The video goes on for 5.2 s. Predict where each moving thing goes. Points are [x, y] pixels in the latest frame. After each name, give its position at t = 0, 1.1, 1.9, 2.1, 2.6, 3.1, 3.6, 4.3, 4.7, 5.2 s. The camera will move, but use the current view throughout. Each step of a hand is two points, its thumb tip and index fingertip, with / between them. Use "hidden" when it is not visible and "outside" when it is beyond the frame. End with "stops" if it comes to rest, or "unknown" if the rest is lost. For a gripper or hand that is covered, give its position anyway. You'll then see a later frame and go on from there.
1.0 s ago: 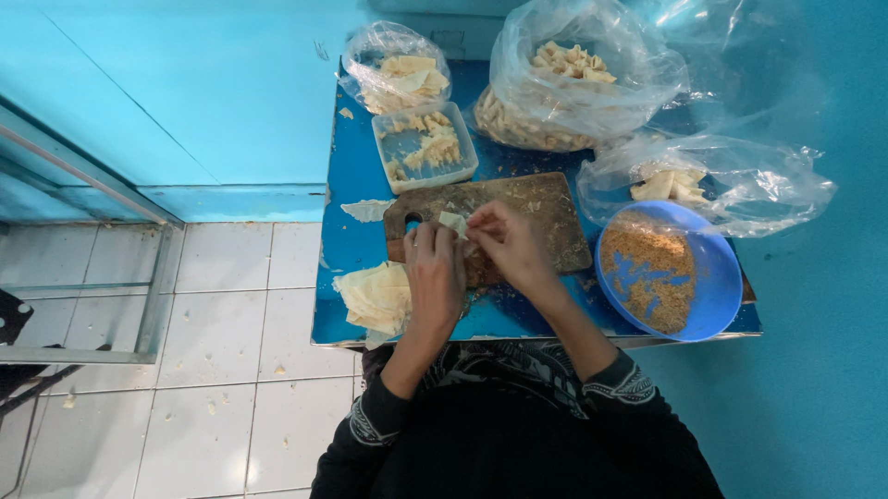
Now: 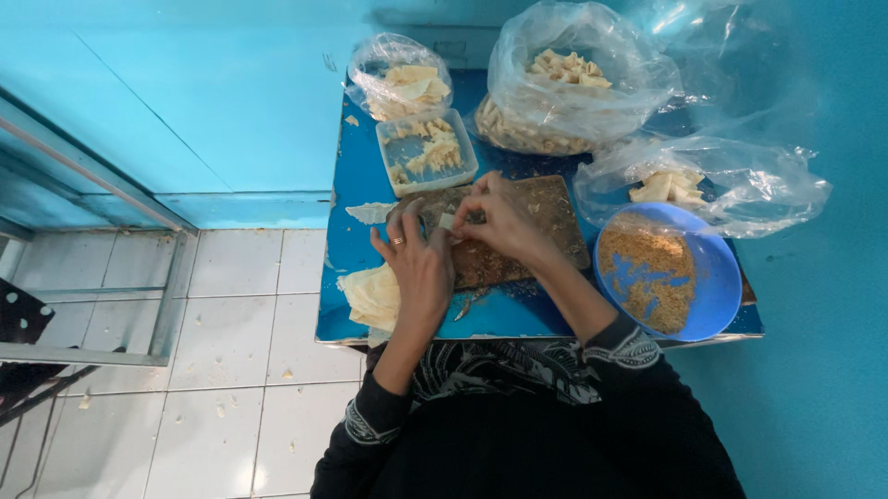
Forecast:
pale pastry wrapper sheet: hidden hidden hidden hidden hidden [393, 272] [424, 264] [461, 265] [463, 253] [446, 261]
left hand: [445, 237]/[440, 239] [446, 238]/[444, 230] [338, 267]/[329, 249] [356, 270]/[347, 254] [349, 278]/[343, 264] [330, 287]/[321, 272] [437, 284]/[417, 242] [401, 261]/[397, 240] [451, 273]/[433, 249] [458, 274]/[458, 279]
right hand: [458, 236]/[462, 225] [454, 234]/[460, 222] [450, 226]/[458, 212] [443, 233]/[451, 221] [552, 94]/[602, 19] [410, 267]/[410, 264] [443, 282]/[436, 270] [479, 258]/[468, 241] [481, 261]/[479, 227] [468, 275]/[471, 244]

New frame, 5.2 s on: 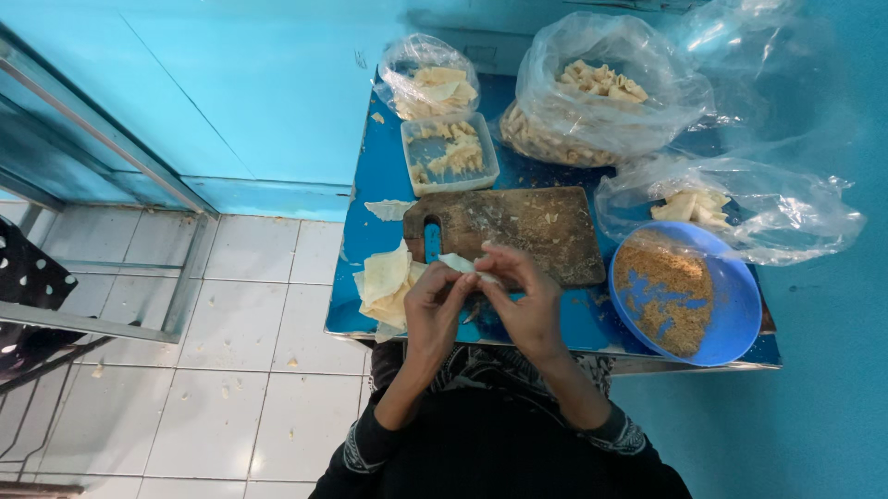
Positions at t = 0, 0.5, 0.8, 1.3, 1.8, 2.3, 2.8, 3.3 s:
pale pastry wrapper sheet: [461, 265] [452, 258] [466, 268] [476, 264] [461, 271] [455, 283] [422, 281] [453, 256]
pale pastry wrapper sheet: hidden hidden hidden hidden hidden [503, 262] [471, 259] [455, 287]
left hand: [472, 279]/[471, 283] [454, 283]/[457, 270] [422, 276]/[421, 261] [463, 289]/[468, 278] [459, 288]/[461, 283] [430, 281]/[438, 282] [412, 281]/[402, 275] [450, 266]/[423, 234]
right hand: [481, 281]/[487, 249] [479, 282]/[479, 260] [489, 276]/[493, 252] [488, 267]/[488, 248] [477, 282]/[482, 258] [521, 263]/[513, 240] [472, 270]/[474, 242] [473, 265]/[477, 222]

